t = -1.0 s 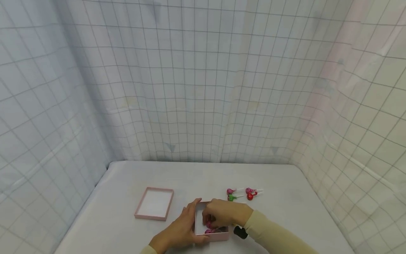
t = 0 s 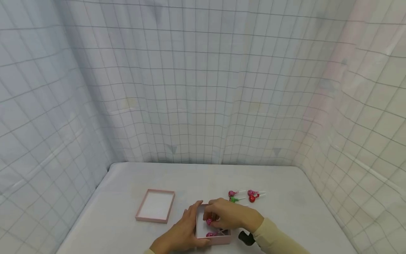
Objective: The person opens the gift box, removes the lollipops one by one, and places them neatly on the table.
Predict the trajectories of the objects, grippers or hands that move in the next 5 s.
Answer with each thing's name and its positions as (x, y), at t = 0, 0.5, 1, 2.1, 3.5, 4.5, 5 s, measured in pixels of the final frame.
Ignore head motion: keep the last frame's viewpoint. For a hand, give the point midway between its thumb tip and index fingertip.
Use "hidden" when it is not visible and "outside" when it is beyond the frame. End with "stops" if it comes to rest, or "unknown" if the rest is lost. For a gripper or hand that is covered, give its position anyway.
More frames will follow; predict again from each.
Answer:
pink lollipop: (209, 222) (213, 210) (220, 205) (246, 197) (256, 205) stops
right hand: (201, 222) (205, 212) (212, 205) (237, 198) (248, 207) stops

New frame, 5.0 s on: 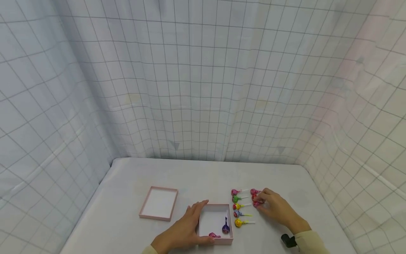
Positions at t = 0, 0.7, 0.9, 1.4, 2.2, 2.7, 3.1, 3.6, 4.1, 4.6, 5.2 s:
pink-red lollipop: (213, 235) (213, 235) (213, 235) (213, 235) (212, 235) (208, 229) (206, 224) (207, 216) (211, 214) (219, 213) (229, 210)
right hand: (249, 205) (234, 203) (228, 206) (212, 217) (204, 233) (202, 231) (200, 224) (200, 217) (204, 215) (210, 216) (219, 211)

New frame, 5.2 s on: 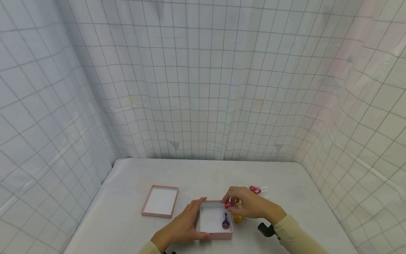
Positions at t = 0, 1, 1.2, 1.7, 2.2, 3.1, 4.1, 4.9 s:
pink-red lollipop: (228, 205) (249, 204) (252, 205) (257, 207) (257, 207) (257, 207) (257, 206) hidden
right hand: (219, 207) (241, 205) (244, 206) (250, 208) (250, 209) (249, 208) (241, 206) (220, 215)

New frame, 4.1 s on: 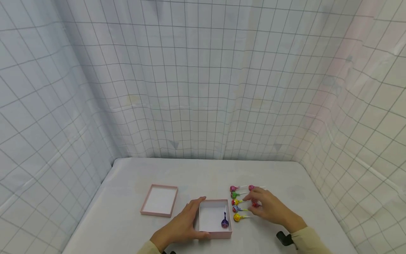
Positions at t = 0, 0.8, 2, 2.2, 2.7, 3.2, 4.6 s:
purple lollipop: (225, 223) (225, 223) (214, 223) (212, 221) (212, 221) (210, 219) (229, 209)
right hand: (240, 205) (219, 214) (206, 225) (204, 223) (204, 224) (202, 222) (220, 212)

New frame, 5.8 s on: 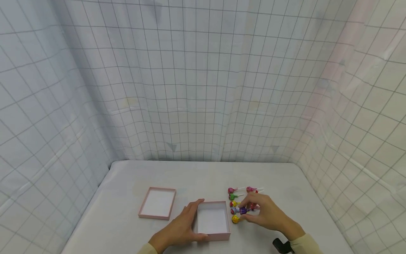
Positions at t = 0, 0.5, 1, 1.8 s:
purple lollipop: (244, 210) (252, 213) (257, 214) (257, 215)
right hand: (234, 212) (241, 215) (248, 215) (248, 215)

